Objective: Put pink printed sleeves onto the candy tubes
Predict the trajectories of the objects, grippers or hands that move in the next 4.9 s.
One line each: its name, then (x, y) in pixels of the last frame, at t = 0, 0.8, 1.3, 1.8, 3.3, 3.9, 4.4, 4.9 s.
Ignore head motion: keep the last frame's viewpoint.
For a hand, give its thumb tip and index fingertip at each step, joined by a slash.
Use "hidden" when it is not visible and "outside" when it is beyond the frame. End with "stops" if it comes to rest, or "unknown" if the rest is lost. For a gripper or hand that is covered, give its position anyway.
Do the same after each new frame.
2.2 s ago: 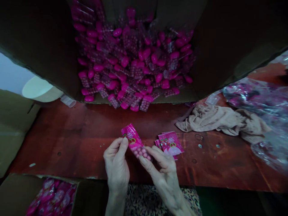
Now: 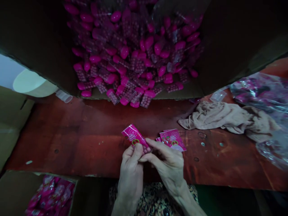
pink printed sleeve: (135, 138) (141, 143) hidden hidden hidden hidden hidden hidden
pink printed sleeve: (173, 142) (173, 142) (173, 142) (173, 142) (155, 147) (143, 150) (134, 139) (121, 129)
left hand: (140, 142)/(144, 144) (143, 150)/(145, 156) unknown
right hand: (141, 152)/(142, 141) (142, 148)/(147, 151) unknown

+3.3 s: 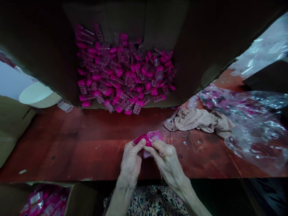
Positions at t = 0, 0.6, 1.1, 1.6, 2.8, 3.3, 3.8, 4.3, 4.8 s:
pink printed sleeve: (144, 142) (134, 146) (127, 137) (117, 131) (123, 129) (128, 128) (138, 124) (142, 126) (142, 128)
clear candy tube with pink cap: (138, 107) (138, 107) (138, 107) hidden (136, 139) (139, 139) (143, 140) (147, 142) (150, 145)
left hand: (148, 139)/(146, 140) (136, 137)/(134, 139) (127, 131)/(126, 133) (115, 123)/(113, 126) (120, 122)/(121, 125) (128, 122)/(129, 125) (141, 126)/(144, 127) (146, 131)/(151, 133) (151, 135)/(156, 134)
right hand: (147, 143)/(150, 157) (137, 142)/(140, 155) (135, 135)/(139, 149) unknown

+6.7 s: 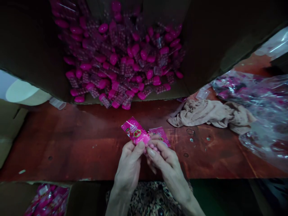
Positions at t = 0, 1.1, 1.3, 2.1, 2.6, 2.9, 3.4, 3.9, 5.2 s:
pink printed sleeve: (135, 131) (133, 131) (133, 131) (131, 132) (128, 136) (127, 138) (127, 135) (128, 135) (116, 141)
clear candy tube with pink cap: (148, 145) (146, 147) (146, 146) (141, 148) (138, 153) (137, 154) (136, 153) (137, 151) (130, 153)
left hand: (146, 139)/(152, 135) (136, 139)/(141, 138) (137, 139)/(142, 139) (135, 141)/(143, 136) (133, 142)/(142, 140) (132, 143)/(143, 141) (124, 141)/(138, 138) (129, 146)/(138, 140) (101, 139)/(103, 131)
right hand: (148, 148)/(145, 151) (144, 150)/(143, 133) (145, 149)/(144, 135) (138, 153)/(137, 159) (135, 157)/(130, 153) (134, 157)/(130, 162) (134, 152)/(132, 162) (133, 154)/(130, 156) (129, 153)/(124, 143)

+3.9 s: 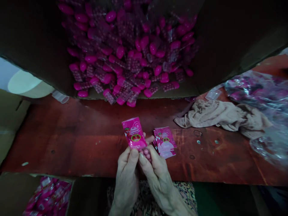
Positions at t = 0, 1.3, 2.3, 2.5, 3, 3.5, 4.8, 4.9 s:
pink printed sleeve: (134, 134) (122, 140) (122, 146) (124, 144) (128, 138) (122, 139) (124, 138) (126, 139)
clear candy tube with pink cap: (144, 151) (136, 153) (136, 154) (138, 154) (140, 153) (137, 152) stops
left hand: (135, 145)/(144, 139) (106, 138)/(108, 129) (111, 137)/(115, 143) (110, 138)/(114, 136) (133, 144)/(138, 143) (128, 144)/(138, 141) (123, 145)/(128, 147) (125, 146)/(130, 147)
right hand: (140, 155)/(136, 156) (135, 153)/(129, 142) (136, 159)/(130, 146) (139, 156)/(133, 145) (137, 158)/(134, 158) (134, 157)/(131, 160) (132, 154)/(133, 164) (133, 154)/(134, 164)

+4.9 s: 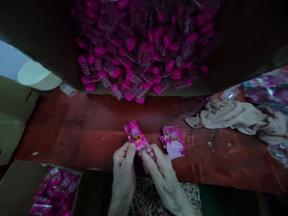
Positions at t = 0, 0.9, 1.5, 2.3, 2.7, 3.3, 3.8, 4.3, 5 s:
pink printed sleeve: (135, 136) (129, 138) (130, 142) (129, 139) (133, 138) (134, 130) (136, 130) (139, 129) (150, 132)
clear candy tube with pink cap: (146, 152) (142, 152) (142, 152) (143, 151) (144, 151) (143, 147) (138, 153) (139, 149) (140, 152)
left hand: (134, 143)/(139, 144) (133, 143)/(145, 139) (118, 136)/(120, 142) (131, 141)/(135, 138) (135, 143)/(141, 141) (137, 139)/(149, 137) (131, 142)/(136, 144) (134, 138)/(138, 142) (147, 151)/(134, 130)
right hand: (142, 152)/(144, 162) (138, 153)/(135, 157) (142, 155)/(135, 146) (143, 158)/(137, 151) (142, 153)/(137, 153) (143, 149)/(135, 148) (139, 144)/(133, 143) (141, 145)/(136, 144) (144, 145)/(142, 144)

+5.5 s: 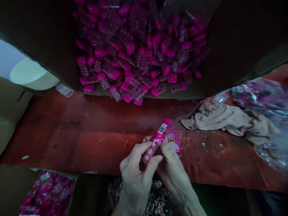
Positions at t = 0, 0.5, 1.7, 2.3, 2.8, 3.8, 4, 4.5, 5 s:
pink printed sleeve: (162, 131) (147, 128) (143, 129) (145, 129) (146, 131) (137, 128) (135, 130) (133, 143) (131, 140)
clear candy tube with pink cap: (152, 149) (149, 151) (144, 149) (145, 150) (148, 153) (147, 145) (149, 141) (145, 151) (142, 149)
left hand: (159, 156)/(153, 145) (149, 144)/(145, 134) (143, 141)/(140, 134) (145, 143)/(142, 136) (149, 147)/(147, 139) (143, 139)/(142, 135) (136, 137)/(131, 128) (127, 131)/(127, 137) (125, 131)/(126, 131)
right hand: (163, 138)/(149, 143) (158, 142)/(155, 135) (155, 144)/(152, 141) (157, 143)/(153, 149) (155, 142)/(154, 144) (144, 147)/(146, 139) (147, 145)/(146, 133) (147, 156)/(142, 141) (142, 152)/(140, 142)

